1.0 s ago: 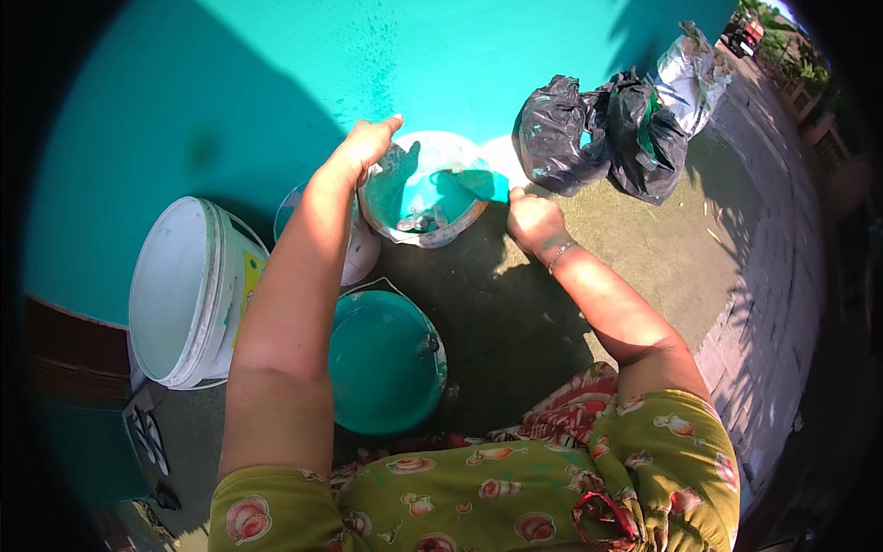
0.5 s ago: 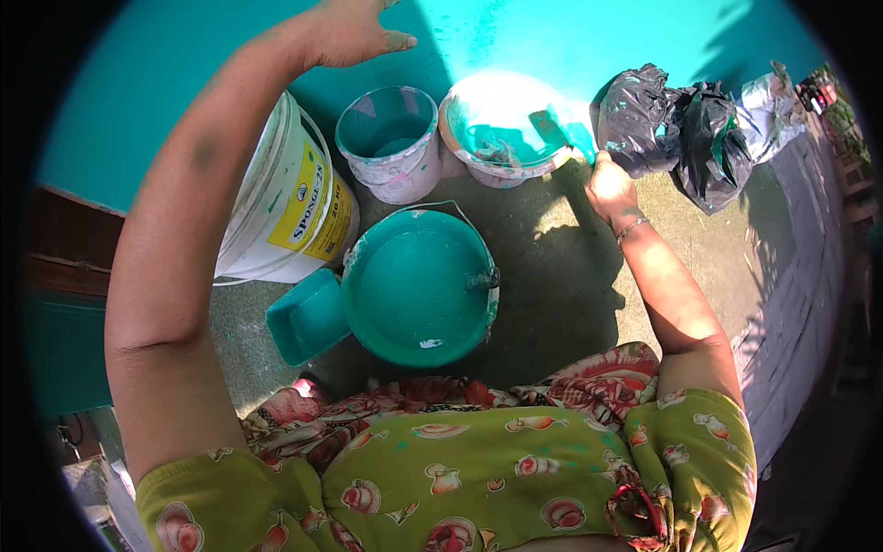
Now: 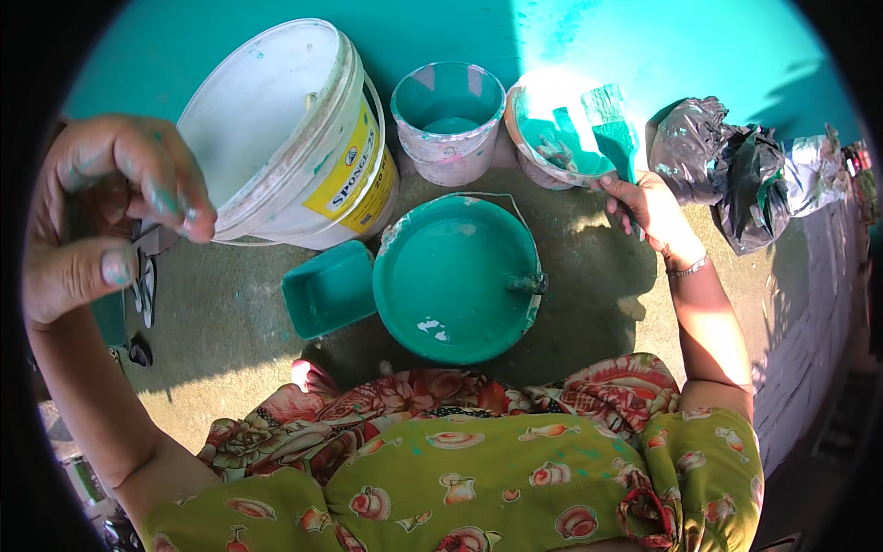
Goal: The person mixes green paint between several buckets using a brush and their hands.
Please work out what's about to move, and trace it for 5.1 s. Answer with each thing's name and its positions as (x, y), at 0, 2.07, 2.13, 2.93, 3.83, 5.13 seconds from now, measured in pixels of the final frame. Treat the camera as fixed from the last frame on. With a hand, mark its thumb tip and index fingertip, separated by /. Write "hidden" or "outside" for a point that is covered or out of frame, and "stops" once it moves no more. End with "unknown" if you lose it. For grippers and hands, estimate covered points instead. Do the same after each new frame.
green paintbrush: (617, 141) (544, 154) (550, 149) (621, 162) (662, 122) (557, 149)
green rectangular plastic tray: (330, 288) (320, 292) (323, 289) (332, 286) (332, 286) (357, 296)
left hand: (149, 272)/(189, 192) (293, 300)/(298, 297) (294, 298)/(298, 297) (286, 308)/(288, 302) (785, 319)/(820, 290) (305, 306)/(308, 306)
right hand: (606, 172)/(602, 189) (539, 188)/(538, 185) (539, 188)/(538, 187) (603, 190)/(609, 184) (686, 156)/(704, 147) (536, 187)/(527, 173)

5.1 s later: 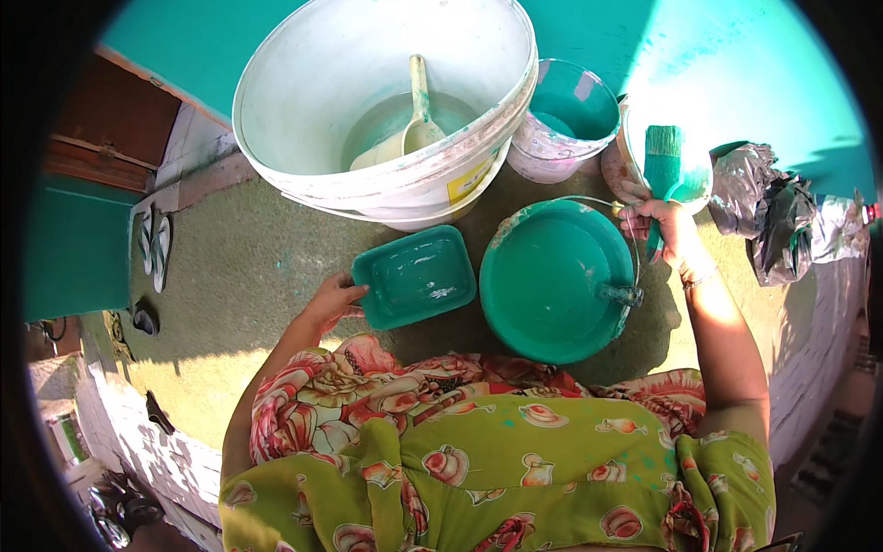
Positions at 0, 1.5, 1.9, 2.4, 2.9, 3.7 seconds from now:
green paintbrush: (661, 177) (653, 187) (656, 192) (649, 196) (635, 233) (789, 291)
bucket full of green paint: (557, 282) (557, 284) (562, 292) (559, 283) (552, 270) (702, 362)
green rectangular plastic tray: (414, 277) (340, 353) (310, 356) (342, 366) (329, 377) (154, 404)
left hand: (368, 285)/(367, 284) (295, 329)/(308, 302) (281, 319)/(294, 295) (299, 347)/(312, 323) (264, 406)/(278, 375) (91, 477)/(106, 428)
right hand: (640, 208)/(626, 189) (639, 221)/(638, 231) (641, 221)/(640, 231) (638, 231)/(637, 237) (623, 272)/(623, 280) (762, 334)/(771, 357)

